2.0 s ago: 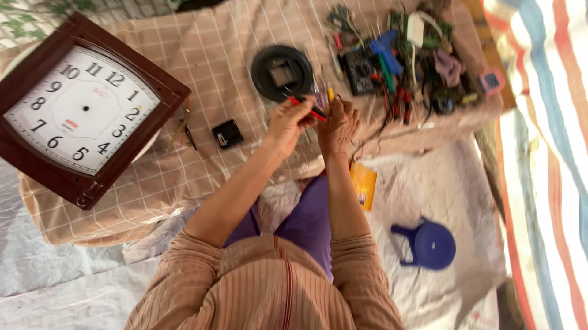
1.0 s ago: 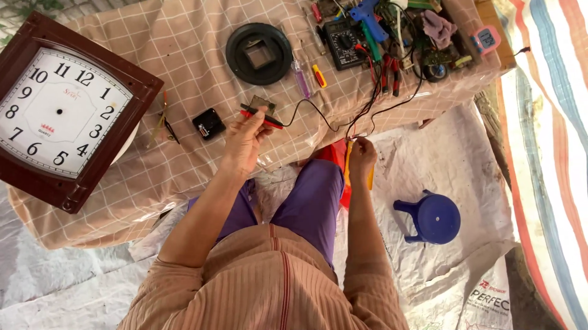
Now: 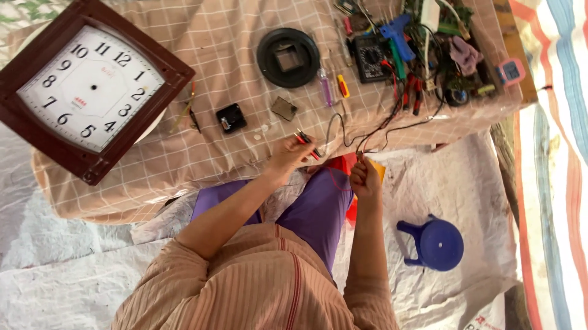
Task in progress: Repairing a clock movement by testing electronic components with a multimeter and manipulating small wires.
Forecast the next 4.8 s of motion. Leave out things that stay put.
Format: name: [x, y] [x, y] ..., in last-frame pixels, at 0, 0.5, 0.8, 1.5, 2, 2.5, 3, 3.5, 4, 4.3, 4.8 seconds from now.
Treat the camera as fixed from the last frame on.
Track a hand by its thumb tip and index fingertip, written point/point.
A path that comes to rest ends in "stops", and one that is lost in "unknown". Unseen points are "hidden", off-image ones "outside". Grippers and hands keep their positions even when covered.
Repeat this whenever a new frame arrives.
red multimeter probe with lead: [308, 148] [314, 167] [316, 182] [315, 183] [295, 169] [298, 162] [310, 152] [301, 154] [301, 130] [298, 135] [307, 149]
black multimeter probe with lead: [310, 144] [317, 164] [316, 175] [320, 182] [299, 172] [303, 167] [316, 156] [307, 157] [310, 136] [306, 140] [313, 155]
left hand: [316, 144]/[313, 142] [324, 159]/[322, 164] [321, 172]/[320, 174] [323, 178]/[321, 176] [303, 175]/[299, 176] [308, 168]/[307, 166] [321, 157]/[317, 157] [308, 161]/[312, 162] [315, 135]/[311, 136] [313, 138]/[308, 138] [319, 156]/[315, 155]
right hand: [364, 156]/[361, 154] [359, 172]/[361, 166] [338, 186]/[339, 175] [336, 198]/[327, 200] [334, 214]/[336, 210] [327, 205]/[330, 201] [332, 200]/[335, 198] [299, 188]/[303, 189] [304, 200]/[306, 202] [333, 164]/[329, 175] [304, 133]/[301, 133]

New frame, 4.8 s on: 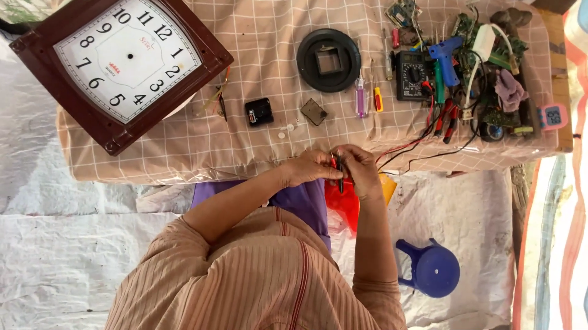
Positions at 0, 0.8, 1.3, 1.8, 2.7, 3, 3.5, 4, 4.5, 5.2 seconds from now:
red multimeter probe with lead: [334, 166] [332, 145] [346, 158] [354, 172] [345, 166] [342, 160] [331, 150] [324, 142] [330, 148] [334, 170]
black multimeter probe with lead: [340, 173] [334, 140] [352, 160] [359, 174] [351, 171] [348, 159] [336, 147] [326, 138] [334, 144] [337, 166]
left hand: [346, 177]/[341, 173] [335, 137]/[339, 135] [357, 163]/[360, 156] [362, 177]/[369, 170] [355, 175]/[356, 172] [351, 158]/[351, 157] [339, 146]/[341, 143] [328, 132]/[330, 135] [338, 143]/[337, 147] [343, 165]/[341, 166]
right hand: [335, 149]/[332, 148] [372, 169]/[370, 165] [381, 154]/[382, 151] [370, 153]/[369, 150] [358, 158]/[359, 153] [330, 179]/[344, 179] [350, 189]/[352, 174] [353, 187]/[350, 182] [340, 179]/[341, 176] [345, 198]/[347, 194]

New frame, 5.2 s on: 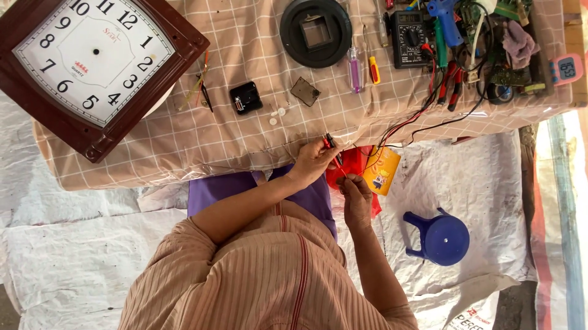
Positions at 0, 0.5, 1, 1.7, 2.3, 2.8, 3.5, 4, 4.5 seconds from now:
red multimeter probe with lead: [332, 153] [330, 151] [330, 151] [334, 150] [324, 142] [316, 137] [289, 125] [285, 121] [282, 120]
black multimeter probe with lead: [334, 148] [334, 146] [334, 147] [337, 147] [328, 139] [319, 133] [289, 121] [291, 119] [283, 115]
left hand: [340, 147]/[339, 148] [338, 143]/[339, 143] [337, 144]/[338, 144] [341, 146]/[342, 146] [330, 137]/[332, 138] [320, 132]/[323, 133] [287, 117]/[293, 115] [283, 116]/[288, 105] [240, 120]/[228, 98]
right hand: [346, 181]/[348, 176] [346, 177]/[348, 174] [345, 176]/[347, 173] [340, 168]/[345, 162] [336, 160]/[335, 162] [335, 156]/[335, 152] [309, 142]/[310, 129] [303, 127]/[303, 123] [297, 126]/[298, 122]

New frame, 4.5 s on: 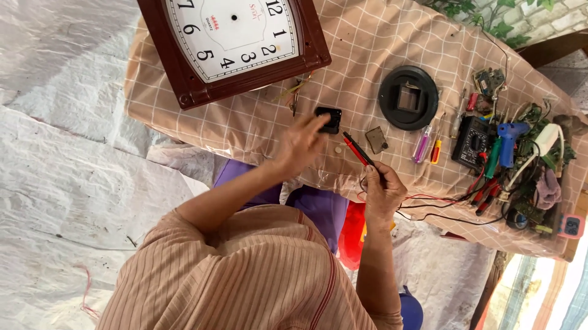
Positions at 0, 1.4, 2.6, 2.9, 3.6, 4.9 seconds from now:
red multimeter probe with lead: [356, 154] [347, 147] [334, 143] [333, 143] [329, 138] [330, 133]
black multimeter probe with lead: [360, 151] [350, 145] [341, 141] [340, 141] [336, 138] [337, 132]
left hand: [328, 138]/[333, 116] [335, 161]/[333, 160] [342, 150]/[342, 155] [339, 150]/[340, 154] [336, 146]/[337, 148] [337, 140]/[339, 144]
right hand: [368, 166]/[370, 163] [358, 159]/[359, 157] [351, 152]/[350, 153] [354, 152]/[352, 154] [350, 147]/[349, 148] [350, 142]/[349, 143]

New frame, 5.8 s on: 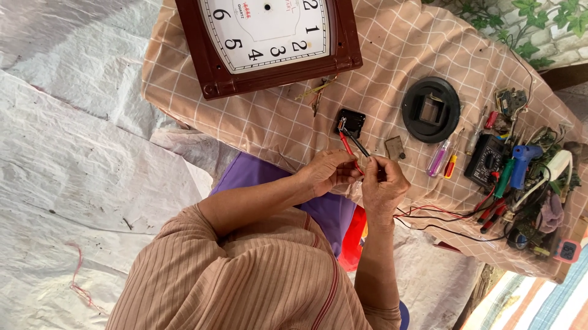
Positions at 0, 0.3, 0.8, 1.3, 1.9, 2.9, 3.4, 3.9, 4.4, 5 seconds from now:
black multimeter probe with lead: [359, 146] [359, 145] [357, 144] [366, 147] [370, 147] [372, 145] [371, 145] [365, 145] [372, 145] [370, 142]
right hand: [373, 156]/[371, 158] [373, 155]/[371, 157] [369, 153]/[368, 155] [379, 159]/[377, 161] [381, 154]/[380, 155] [385, 151]/[384, 153] [384, 153]/[382, 155] [378, 153]/[377, 155] [385, 156]/[383, 157] [381, 151]/[380, 153]

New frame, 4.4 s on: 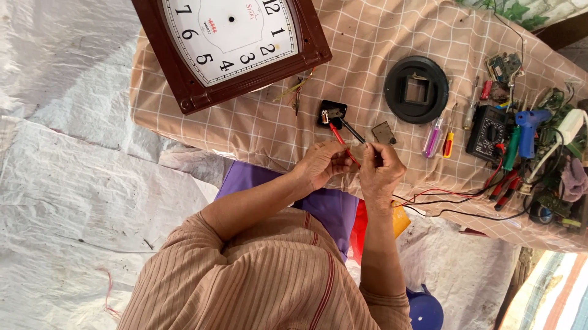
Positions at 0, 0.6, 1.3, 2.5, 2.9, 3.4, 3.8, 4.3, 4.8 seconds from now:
red multimeter probe with lead: [340, 139] [337, 137] [334, 138] [330, 136] [330, 137] [329, 136] [329, 137] [332, 136] [330, 132]
black multimeter probe with lead: [355, 134] [352, 132] [344, 133] [340, 133] [340, 133] [338, 132] [340, 131] [343, 127] [344, 125]
left hand: [344, 147]/[346, 149] [341, 143]/[343, 144] [338, 145]/[340, 148] [333, 142]/[334, 145] [329, 140]/[333, 144] [332, 142]/[334, 145] [331, 143]/[333, 145] [331, 141]/[333, 143] [335, 138]/[334, 141]
right hand: [369, 144]/[367, 145] [365, 138]/[363, 141] [359, 140]/[359, 142] [354, 140]/[353, 141] [352, 140]/[351, 142] [351, 139]/[351, 141] [351, 136]/[351, 138] [356, 134]/[355, 137] [358, 131]/[357, 134]

